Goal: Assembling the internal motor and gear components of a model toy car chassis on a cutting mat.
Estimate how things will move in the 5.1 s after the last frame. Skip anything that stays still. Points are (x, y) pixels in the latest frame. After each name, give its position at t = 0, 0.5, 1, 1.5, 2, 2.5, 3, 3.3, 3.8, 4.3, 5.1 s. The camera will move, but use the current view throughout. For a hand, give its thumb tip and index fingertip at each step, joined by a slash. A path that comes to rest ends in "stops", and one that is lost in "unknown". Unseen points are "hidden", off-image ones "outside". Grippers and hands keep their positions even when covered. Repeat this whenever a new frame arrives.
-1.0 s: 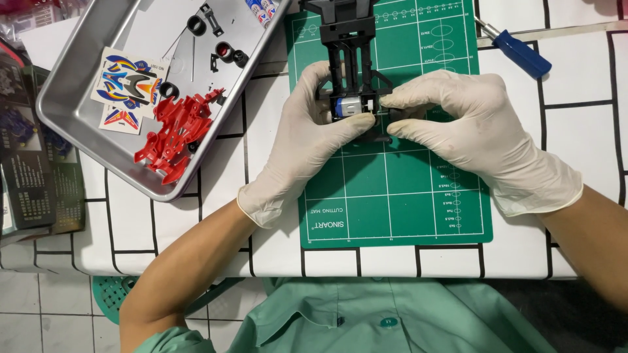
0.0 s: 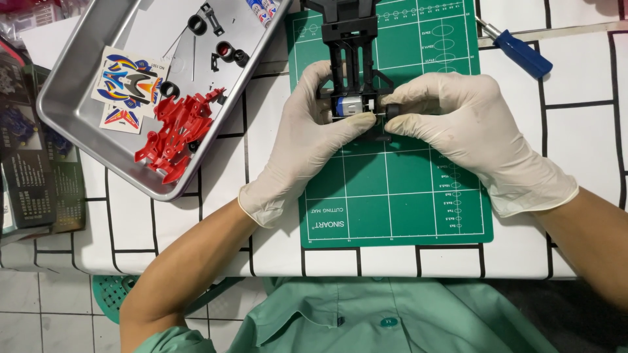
right hand: (386, 127)/(385, 99) (385, 129)/(385, 100) (385, 131)/(388, 104) (389, 133)/(390, 105) (393, 129)/(398, 102) (393, 129)/(398, 101) (392, 129)/(396, 102) (391, 132)/(397, 103) (387, 130)/(393, 103) (384, 130)/(390, 105) (383, 127)/(385, 102)

